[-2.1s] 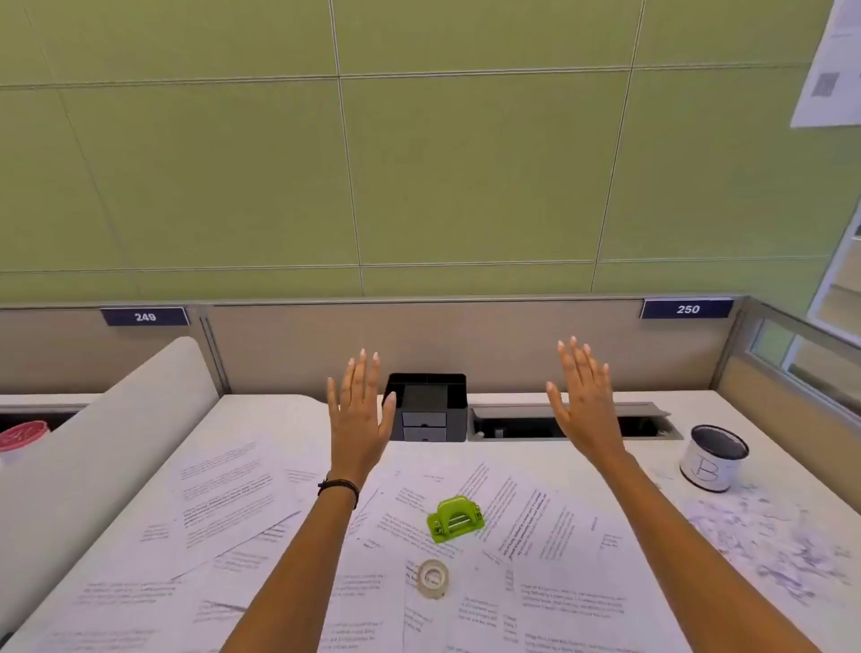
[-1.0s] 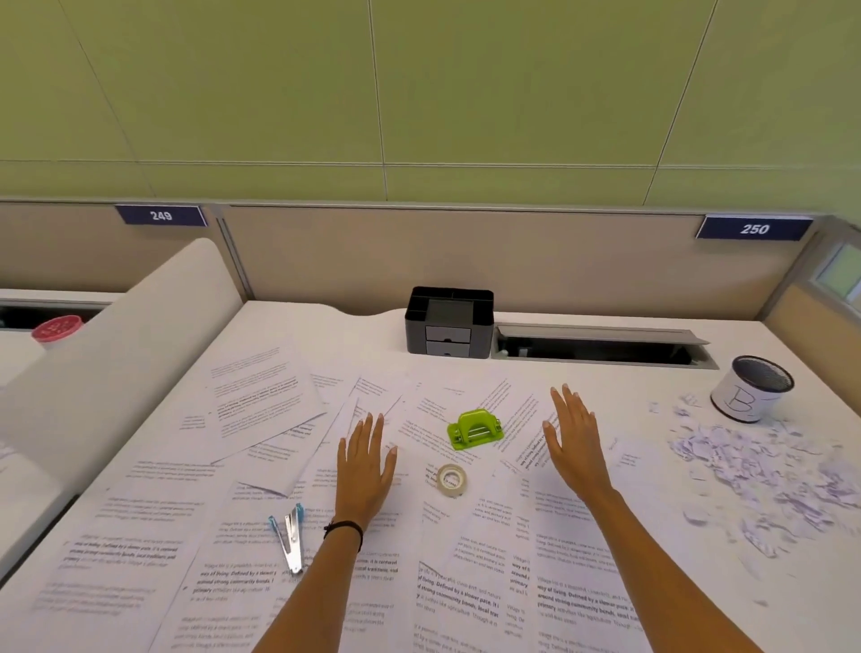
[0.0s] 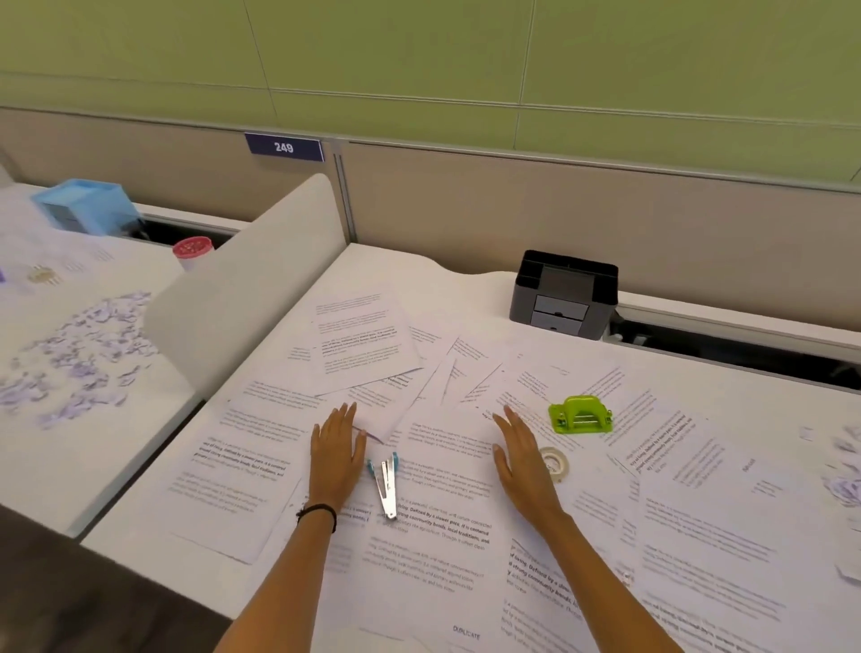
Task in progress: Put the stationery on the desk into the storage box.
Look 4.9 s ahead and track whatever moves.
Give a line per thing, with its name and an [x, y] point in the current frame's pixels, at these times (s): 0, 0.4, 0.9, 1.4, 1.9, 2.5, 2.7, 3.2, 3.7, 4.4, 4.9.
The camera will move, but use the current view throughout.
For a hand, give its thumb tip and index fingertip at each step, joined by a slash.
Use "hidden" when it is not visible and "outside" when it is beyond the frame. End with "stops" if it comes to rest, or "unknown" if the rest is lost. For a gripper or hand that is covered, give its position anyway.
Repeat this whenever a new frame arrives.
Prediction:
silver and blue stapler: [386, 486] [386, 486] [383, 481] [385, 484] [412, 455] [522, 314] [542, 276] [534, 275] [530, 281] stops
left hand: [362, 431]/[351, 408] [346, 429]/[341, 404] [342, 431]/[342, 413] [343, 428]/[344, 413] [372, 405]/[374, 396] [399, 392]/[400, 378] [398, 393]/[399, 380] [398, 395]/[398, 382] stops
right hand: [493, 445]/[491, 413] [419, 457]/[415, 428] [362, 466]/[380, 442] [373, 455]/[384, 442] [405, 432]/[418, 430] [521, 301]/[538, 293] [539, 269]/[561, 260] [521, 277]/[536, 261] [530, 283]/[538, 268] [574, 366]/[566, 358] [600, 408]/[601, 404]

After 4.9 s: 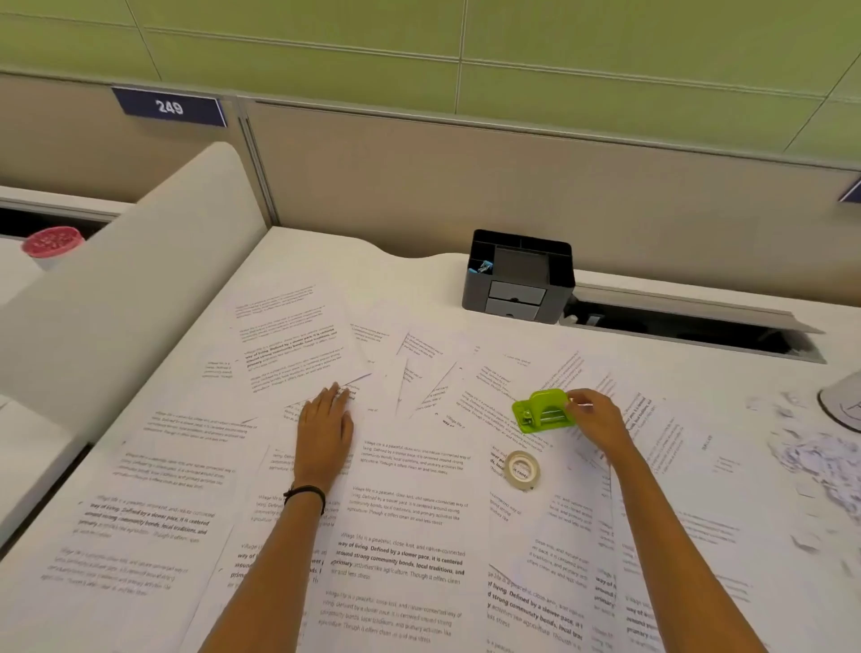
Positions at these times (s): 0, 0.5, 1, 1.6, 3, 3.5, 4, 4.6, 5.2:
green hole punch: [543, 412] [544, 411] [536, 386] [524, 256] [491, 234] stops
left hand: [343, 415]/[343, 396] [342, 415]/[343, 394] [354, 393]/[355, 366] [380, 366]/[380, 347] [379, 364]/[379, 350] [379, 365]/[379, 349] [376, 366]/[378, 347] [413, 391]/[415, 370] [427, 420]/[426, 395]
right hand: [566, 402]/[566, 395] [560, 406]/[563, 399] [537, 378]/[545, 376] [520, 262]/[535, 237] [491, 244]/[490, 221] [498, 245]/[496, 230] [513, 266]/[506, 250] [546, 392]/[537, 372] [523, 478]/[521, 449]

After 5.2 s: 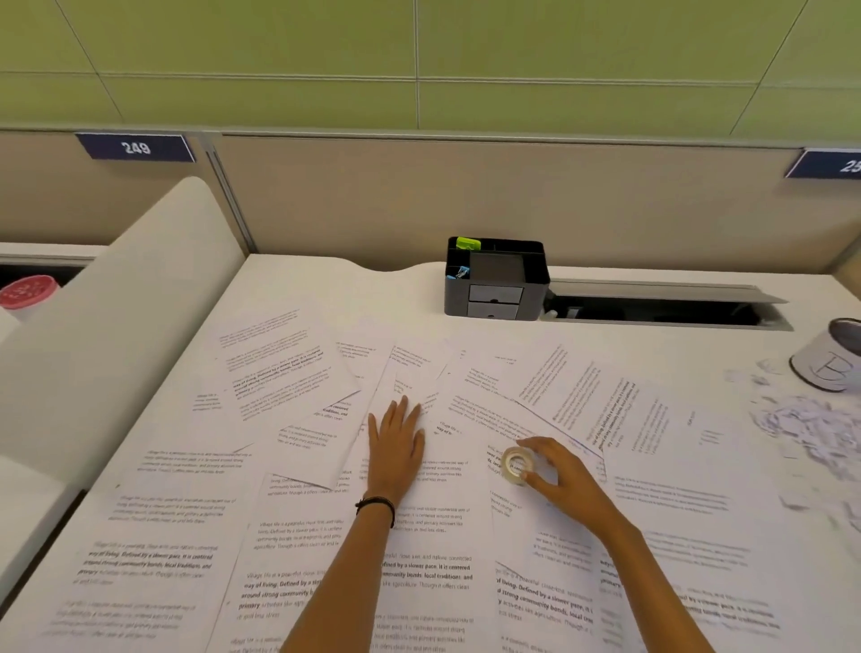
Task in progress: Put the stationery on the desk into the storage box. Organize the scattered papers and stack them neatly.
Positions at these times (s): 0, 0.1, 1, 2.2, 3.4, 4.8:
roll of tape: [518, 464] [518, 466] [509, 408] [503, 271] stops
left hand: [421, 427]/[418, 403] [421, 428]/[418, 403] [420, 423]/[419, 403] [420, 426]/[420, 406] [416, 480]/[420, 457] [260, 451]/[275, 439]
right hand: [520, 473]/[515, 444] [514, 482]/[509, 450] [504, 419]/[501, 396] [504, 275]/[508, 267] [496, 498]/[486, 476] [428, 438]/[418, 423]

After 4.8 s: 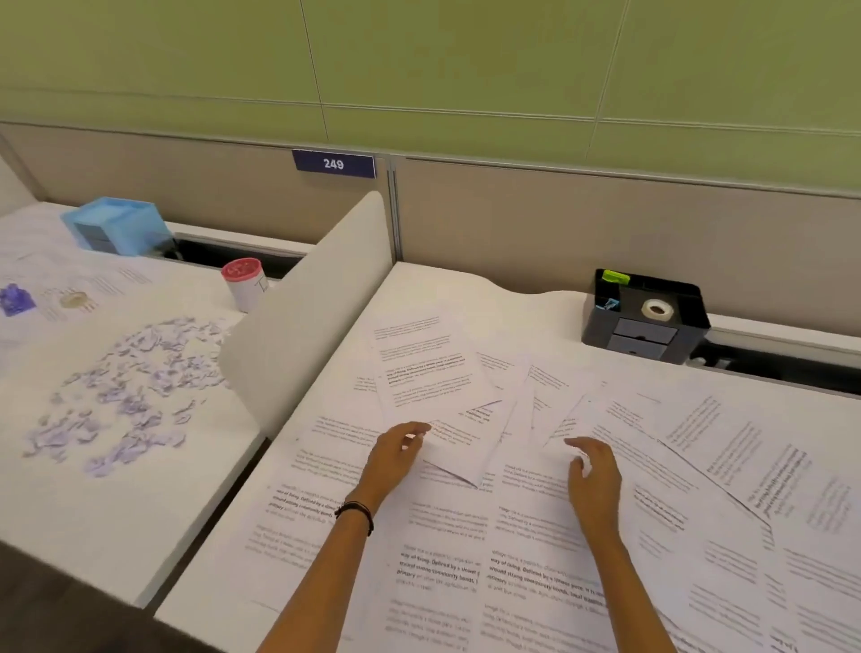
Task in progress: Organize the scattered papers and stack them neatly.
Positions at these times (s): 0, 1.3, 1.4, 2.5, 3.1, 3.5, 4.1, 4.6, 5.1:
bunch of printed paper sheets: [424, 366] [436, 361] [437, 363] [469, 369] [464, 376] [466, 377] [473, 361] [450, 405] [425, 428]
left hand: [420, 436]/[432, 428] [422, 406]/[412, 363] [426, 410]/[421, 366] [435, 373]/[422, 345] [415, 385]/[408, 361] [436, 403]/[410, 361] [425, 381]/[418, 360] [338, 403]/[331, 385] [325, 440]/[297, 409]
right hand: [577, 459]/[567, 443] [516, 428]/[528, 410] [516, 425]/[529, 409] [505, 389]/[519, 387] [523, 424]/[525, 407] [511, 402]/[519, 404] [505, 377]/[518, 363] [480, 424]/[484, 408] [456, 450]/[462, 434]

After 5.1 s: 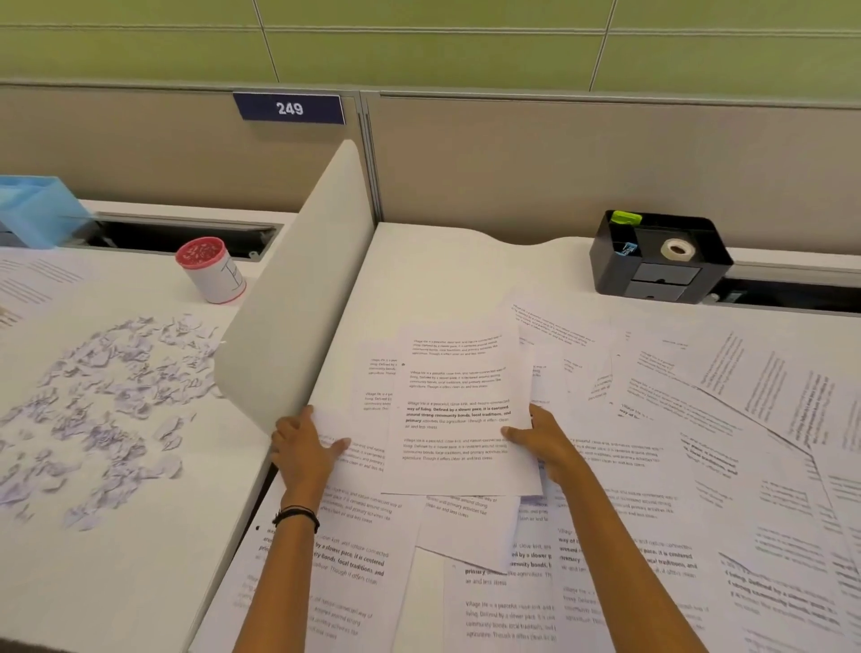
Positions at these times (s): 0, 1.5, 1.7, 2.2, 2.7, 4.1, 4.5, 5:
bunch of printed paper sheets: [459, 411] [505, 329] [523, 290] [531, 307] [529, 345] [514, 343] [443, 383] [339, 476]
left hand: [348, 440]/[307, 410] [415, 352]/[413, 344] [434, 329]/[421, 313] [460, 323]/[440, 298] [488, 337]/[471, 312] [449, 333]/[446, 316] [367, 335]/[376, 332] [268, 426]/[276, 419]
right hand: [499, 431]/[499, 411] [535, 362]/[547, 338] [559, 335]/[571, 310] [580, 325]/[600, 303] [563, 339]/[578, 317] [554, 350]/[563, 330] [511, 370]/[498, 361] [407, 497]/[408, 441]

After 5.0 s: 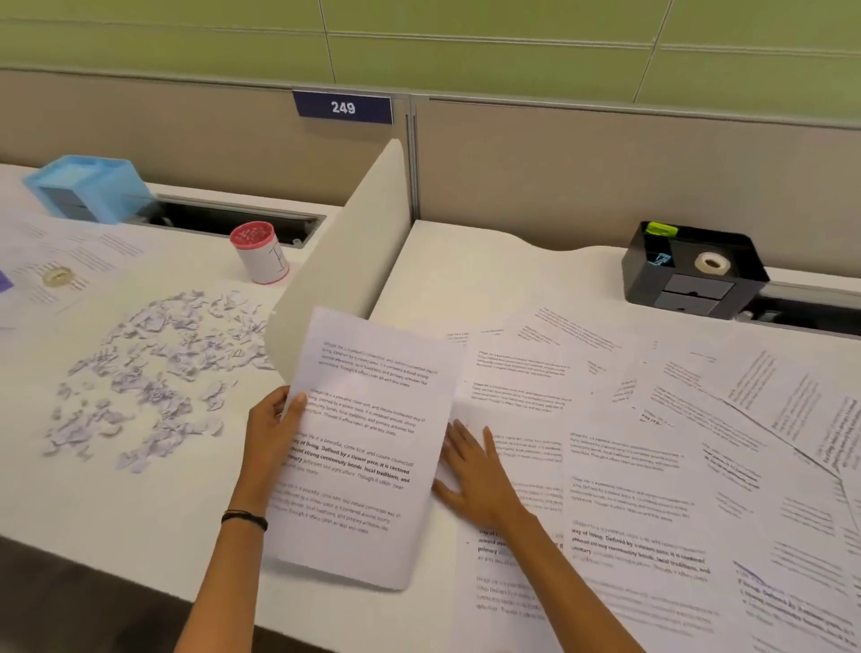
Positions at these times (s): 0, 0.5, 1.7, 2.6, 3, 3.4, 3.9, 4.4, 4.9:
bunch of printed paper sheets: [366, 447] [364, 468] [357, 449] stops
bunch of printed paper sheets: [522, 384] [522, 384] [522, 384] [557, 370] [552, 372] [553, 370] [556, 368] [548, 364] [537, 345]
left hand: [306, 394]/[313, 389] [315, 415]/[321, 417] [465, 350]/[440, 333] [501, 341]/[482, 335] [474, 338]/[466, 338] [473, 331]/[468, 335] [474, 334]/[471, 339] [497, 322]/[487, 333] [508, 336]/[496, 326]
right hand: [428, 474]/[431, 423] [460, 445]/[466, 403] [604, 382]/[609, 364] [591, 376]/[617, 359] [633, 377]/[647, 362] [653, 371]/[668, 359] [647, 360]/[660, 347] [611, 360]/[619, 343] [580, 361]/[589, 336]

